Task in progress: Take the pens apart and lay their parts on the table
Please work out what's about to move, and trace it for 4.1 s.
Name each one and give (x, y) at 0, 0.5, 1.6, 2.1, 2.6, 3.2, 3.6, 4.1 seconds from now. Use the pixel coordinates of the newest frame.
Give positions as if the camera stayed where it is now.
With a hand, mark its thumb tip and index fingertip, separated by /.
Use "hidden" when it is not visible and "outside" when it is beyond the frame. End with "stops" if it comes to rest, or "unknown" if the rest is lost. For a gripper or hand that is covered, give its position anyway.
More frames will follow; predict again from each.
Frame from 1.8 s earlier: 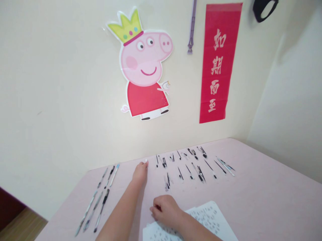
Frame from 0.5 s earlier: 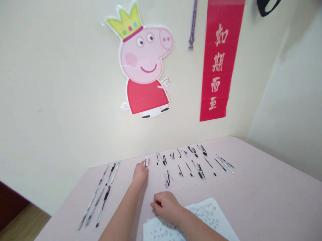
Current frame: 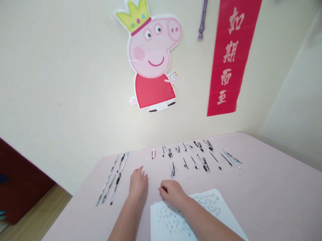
clear pen with black grip: (116, 188) (116, 188) (139, 179) (155, 181) (159, 189) stops
clear pen cap with black clip: (119, 177) hidden (144, 171) (161, 176) (166, 183) stops
left hand: (144, 175)/(142, 167) (128, 178)/(127, 176) (140, 178)/(141, 168) (163, 182)/(163, 180) (165, 186)/(167, 187) stops
right hand: (161, 189)/(162, 193) (169, 191)/(170, 193) (175, 195)/(177, 200) (168, 184)/(166, 178) (167, 180)/(168, 184) stops

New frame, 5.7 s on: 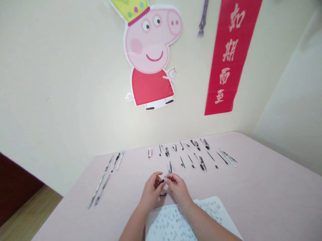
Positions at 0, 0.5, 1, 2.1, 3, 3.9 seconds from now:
clear pen with black grip: (157, 185) (157, 184) (157, 184) (156, 184) (155, 185) (151, 182)
left hand: (163, 183)/(162, 175) (163, 183)/(162, 184) (162, 183)/(162, 184) (161, 182)/(163, 184) (161, 182)/(164, 184) (156, 179)/(158, 180)

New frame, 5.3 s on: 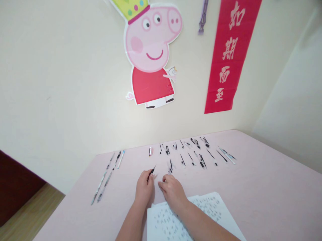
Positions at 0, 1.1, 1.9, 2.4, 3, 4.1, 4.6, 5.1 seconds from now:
clear pen with black grip: (148, 177) (155, 178) (153, 184) (150, 188) (153, 187) (157, 178) (158, 169) (160, 162)
black ink refill: hidden hidden (170, 168) (172, 168) (162, 181) hidden hidden hidden
left hand: (151, 175)/(154, 171) (160, 176)/(160, 173) (159, 186)/(161, 182) (151, 179)/(151, 170) (152, 183)/(151, 178) (164, 187)/(161, 177) (162, 177)/(159, 167) (161, 170)/(160, 159)
right hand: (161, 185)/(160, 188) (166, 181)/(161, 170) (175, 173)/(176, 161) (174, 174)/(171, 163) (167, 184)/(160, 181) (170, 179)/(164, 175) stops

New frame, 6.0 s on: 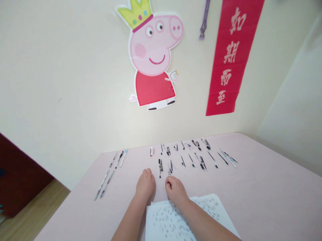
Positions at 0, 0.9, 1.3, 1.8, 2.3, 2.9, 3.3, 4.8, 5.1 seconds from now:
white pen: (123, 159) (123, 159) (125, 158) (131, 166) (153, 170) (156, 182) (154, 186) stops
light blue pen cap: (126, 151) (126, 151) (127, 152) (134, 159) (159, 162) (164, 178) (162, 181) stops
left hand: (151, 175)/(151, 175) (131, 167)/(130, 164) (124, 167)/(126, 168) (125, 172)/(127, 169) (146, 179)/(147, 172) (150, 189)/(157, 186) (160, 186)/(161, 185) (158, 187)/(161, 187) (158, 188)/(160, 183)
right hand: (170, 185)/(166, 188) (168, 187)/(164, 191) (168, 188)/(164, 191) (168, 188)/(164, 191) (168, 180)/(164, 181) (167, 173)/(166, 176) (163, 177)/(164, 179) (162, 182)/(162, 184) (163, 180)/(163, 182)

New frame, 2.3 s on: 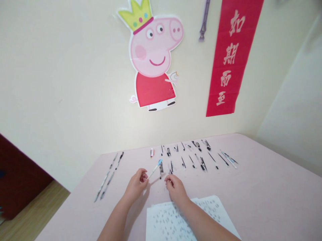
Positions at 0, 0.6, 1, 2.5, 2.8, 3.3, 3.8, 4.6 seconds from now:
white pen: (153, 171) (157, 183) (155, 187) (153, 190) (153, 188) (149, 186) (150, 185) (154, 186)
light blue pen cap: (159, 163) (165, 179) (162, 183) (160, 185) (161, 183) (159, 187) (160, 192) (160, 192)
left hand: (146, 180)/(147, 173) (151, 191)/(157, 187) (160, 187)/(162, 186) (158, 188)/(161, 189) (158, 189)/(161, 184) (152, 186)/(153, 185) (153, 186)/(154, 184) (158, 186)/(159, 188)
right hand: (168, 182)/(165, 182) (168, 174)/(167, 177) (164, 179)/(164, 180) (162, 184)/(163, 185) (163, 181)/(164, 183) (163, 187)/(161, 187) (163, 189)/(162, 184) (162, 180)/(163, 182)

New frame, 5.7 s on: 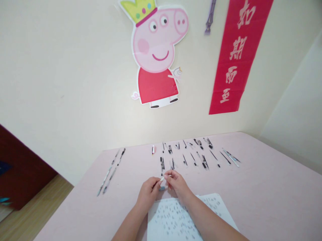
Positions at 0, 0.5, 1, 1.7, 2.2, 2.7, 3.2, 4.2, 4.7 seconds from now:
white pen: (157, 183) (157, 183) (157, 183) (158, 182) (151, 177) (151, 177) (153, 177) (151, 180) (150, 183)
small white pen tip: hidden hidden hidden (168, 174) (163, 180) (161, 186) (159, 193) stops
dark blue ink refill: hidden hidden hidden hidden hidden hidden hidden (178, 163) (170, 169)
left hand: (161, 182)/(163, 185) (160, 182)/(163, 185) (161, 182)/(164, 185) (160, 182)/(163, 184) (152, 178)/(155, 178) (152, 177)/(154, 177) (154, 178)/(156, 177) (153, 182)/(155, 181) (152, 174)/(151, 177)
right hand: (165, 176)/(165, 176) (164, 176)/(166, 178) (164, 176)/(165, 178) (167, 173)/(166, 174) (164, 182)/(160, 181) (162, 193)/(159, 195) (164, 185)/(157, 177) (179, 169)/(183, 159) (171, 174)/(171, 163)

